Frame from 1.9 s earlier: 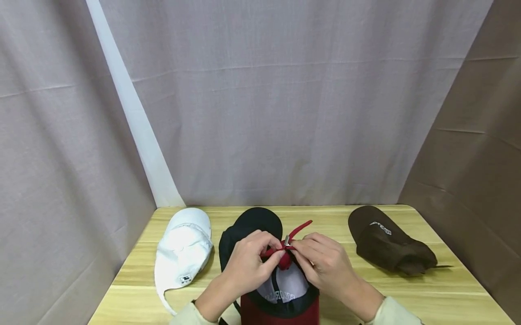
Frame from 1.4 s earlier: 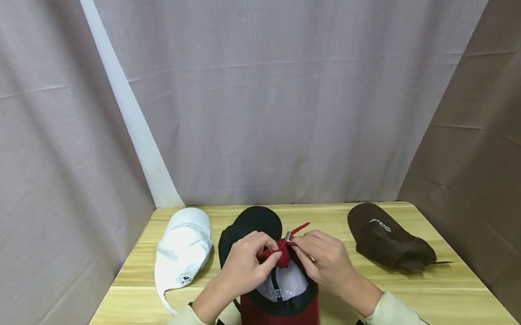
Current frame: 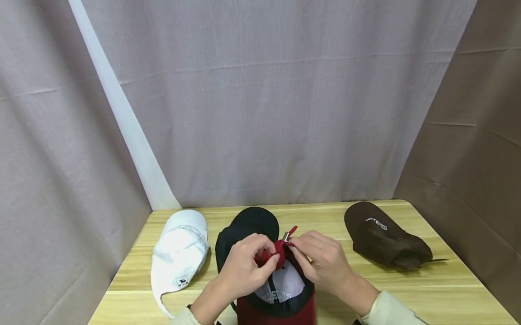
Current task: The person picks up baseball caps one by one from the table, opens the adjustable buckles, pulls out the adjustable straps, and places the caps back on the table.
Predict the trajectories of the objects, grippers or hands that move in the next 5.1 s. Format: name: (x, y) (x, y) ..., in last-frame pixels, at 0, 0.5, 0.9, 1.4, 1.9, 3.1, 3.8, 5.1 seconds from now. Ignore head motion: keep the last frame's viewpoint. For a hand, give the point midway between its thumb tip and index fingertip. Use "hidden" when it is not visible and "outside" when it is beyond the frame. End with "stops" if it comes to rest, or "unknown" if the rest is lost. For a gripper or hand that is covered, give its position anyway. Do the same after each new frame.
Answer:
red baseball cap: (277, 287) (277, 287) (277, 287) (276, 287) (275, 286) (280, 289) (284, 276) (312, 249)
left hand: (284, 254) (291, 248) (288, 248) (284, 255) (280, 260) (282, 262) (282, 262) (261, 238)
right hand: (297, 244) (296, 246) (297, 245) (298, 243) (300, 236) (299, 250) (298, 262) (338, 244)

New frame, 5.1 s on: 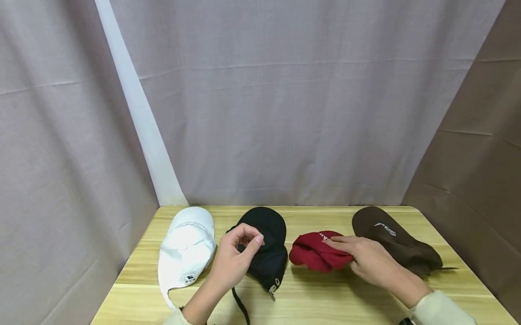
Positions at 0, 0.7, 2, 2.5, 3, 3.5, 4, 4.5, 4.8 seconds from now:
left hand: (272, 237) (278, 244) (273, 250) (272, 249) (261, 245) (255, 245) (256, 247) (257, 250) unknown
right hand: (347, 247) (337, 258) (334, 251) (348, 249) (360, 250) (396, 246) (410, 242) (411, 226) unknown

